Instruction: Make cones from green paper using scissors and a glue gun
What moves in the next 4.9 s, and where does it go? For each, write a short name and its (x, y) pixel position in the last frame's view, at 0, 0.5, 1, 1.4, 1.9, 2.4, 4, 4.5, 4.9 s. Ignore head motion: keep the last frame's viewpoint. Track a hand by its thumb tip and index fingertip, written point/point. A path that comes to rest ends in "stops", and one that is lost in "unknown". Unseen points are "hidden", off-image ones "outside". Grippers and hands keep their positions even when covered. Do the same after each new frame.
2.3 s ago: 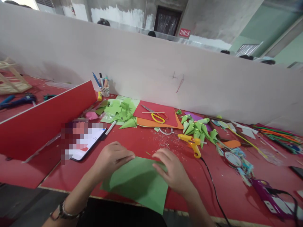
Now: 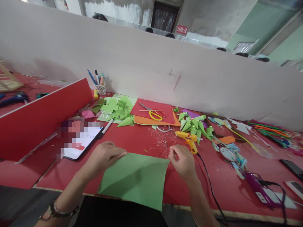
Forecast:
light green paper sheet: (136, 180) (149, 181) (148, 161) (142, 152) (142, 140) (140, 143) (134, 144) (140, 156) (140, 159)
left hand: (125, 153)/(124, 157) (119, 153)/(118, 160) (129, 152)/(130, 151) (130, 148)/(124, 158) (142, 157)/(137, 163) (141, 185)/(140, 168) (92, 136)/(90, 145) (138, 126)/(137, 119) (137, 124)/(127, 135)
right hand: (170, 152)/(167, 153) (155, 158)/(154, 163) (167, 145)/(165, 151) (162, 150)/(166, 144) (133, 172)/(138, 152) (135, 178)/(137, 160) (187, 142)/(190, 154) (178, 148)/(174, 153) (177, 145)/(174, 149)

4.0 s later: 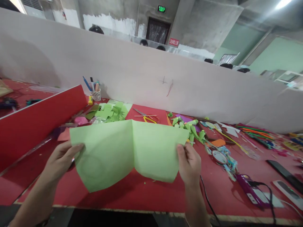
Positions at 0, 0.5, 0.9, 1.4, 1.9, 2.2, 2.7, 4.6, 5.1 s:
light green paper sheet: (128, 150) (134, 161) (134, 165) (132, 167) (132, 169) (130, 160) (126, 159) hidden (111, 165)
left hand: (85, 142)/(83, 152) (132, 131)/(131, 125) (131, 130)/(121, 140) (135, 131)/(125, 139) (132, 127)/(120, 135) (131, 127)/(119, 136) (111, 135)/(111, 135) unknown
right hand: (179, 146)/(182, 158) (170, 152)/(167, 157) (170, 150)/(167, 153) (171, 148)/(168, 152) (170, 150)/(167, 153) (170, 150)/(167, 153) (176, 149)/(172, 150) (174, 159)/(170, 161) (173, 159)/(173, 168)

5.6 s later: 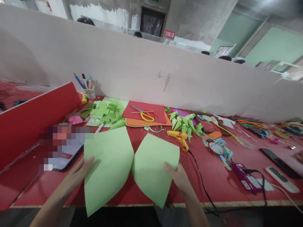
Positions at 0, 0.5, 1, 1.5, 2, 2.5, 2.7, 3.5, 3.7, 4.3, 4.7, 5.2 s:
light green paper sheet: (108, 166) (111, 165) (112, 165) (111, 165) (116, 167) (116, 172) (119, 171) (136, 162) (135, 159) (138, 164) stops
light green paper half-sheet: (155, 168) (154, 166) (158, 163) (175, 174) (153, 81) (142, 117) stops
left hand: (98, 158)/(98, 158) (103, 160)/(101, 161) (98, 158)/(97, 161) (98, 158)/(97, 161) (100, 161)/(99, 165) (101, 164)/(99, 168) (106, 161)/(103, 168) (133, 161)/(135, 155) (134, 157)/(133, 164) (135, 168)/(140, 164) (138, 170)/(138, 182) (137, 171)/(137, 179)
right hand: (165, 163)/(162, 161) (164, 165)/(161, 163) (171, 160)/(171, 163) (185, 164)/(185, 167) (169, 88)/(165, 87) (148, 110)/(149, 108) (126, 144)/(125, 127) (138, 152)/(141, 146) (141, 150)/(141, 144) (147, 150)/(143, 151) stops

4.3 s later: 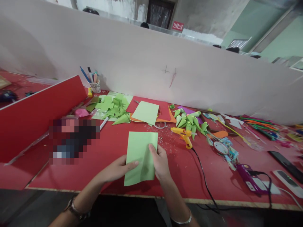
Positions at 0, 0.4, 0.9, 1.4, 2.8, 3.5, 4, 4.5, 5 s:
light green paper sheet: (141, 158) (141, 157) (142, 156) (142, 155) (143, 155) (151, 153) (150, 154) stops
left hand: (138, 161)/(143, 158) (141, 163)/(141, 174) (140, 164)/(140, 172) (141, 164)/(138, 173) (135, 164)/(131, 177) (62, 147)/(55, 143) unknown
right hand: (150, 144)/(146, 145) (150, 145)/(147, 145) (150, 145)/(147, 145) (151, 145)/(147, 146) (151, 150)/(147, 152) (157, 149)/(154, 149) (156, 149)/(153, 150) (154, 150)/(151, 150) (154, 150)/(151, 150)

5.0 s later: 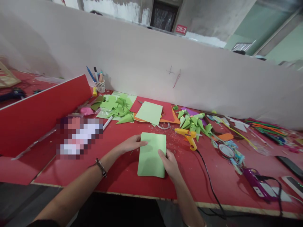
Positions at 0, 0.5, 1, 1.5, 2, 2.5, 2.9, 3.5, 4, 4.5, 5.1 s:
light green paper sheet: (152, 154) (147, 160) (149, 161) (151, 157) (152, 157) (151, 153) (152, 154) (151, 153) (150, 152) (150, 154) (149, 157)
left hand: (149, 144)/(150, 143) (148, 146)/(149, 145) (150, 153)/(153, 148) (152, 148)/(152, 148) (153, 151)/(154, 153) (152, 148)/(152, 148) (152, 149)/(153, 146) (152, 147)/(153, 150) (151, 145)/(150, 152) (151, 146)/(151, 151) (151, 149)/(149, 155)
right hand: (158, 150)/(155, 150) (153, 145)/(151, 142) (160, 138)/(161, 147) (159, 139)/(157, 143) (165, 137)/(163, 145) (161, 138)/(159, 144) (161, 139)/(159, 145) (161, 139)/(160, 146) (160, 139)/(159, 148) (162, 139)/(162, 148) (166, 137)/(163, 146)

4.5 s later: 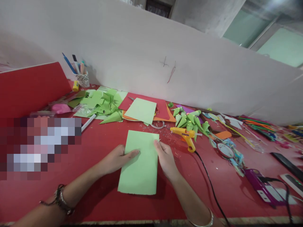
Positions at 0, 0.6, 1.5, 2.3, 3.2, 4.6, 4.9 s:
light green paper sheet: (140, 162) (138, 166) (135, 158) (135, 151) (130, 142) (129, 178) (132, 180)
left hand: (141, 151)/(141, 157) (141, 155)/(139, 163) (136, 148)/(135, 155) (134, 143)/(132, 153) (128, 135)/(128, 144) (145, 155)/(144, 158) (120, 153)/(120, 159)
right hand: (155, 141)/(156, 152) (160, 138)/(157, 150) (152, 145)/(158, 157) (148, 148)/(150, 161) (142, 153)/(145, 169) (150, 160)/(150, 167) (159, 165)/(156, 171)

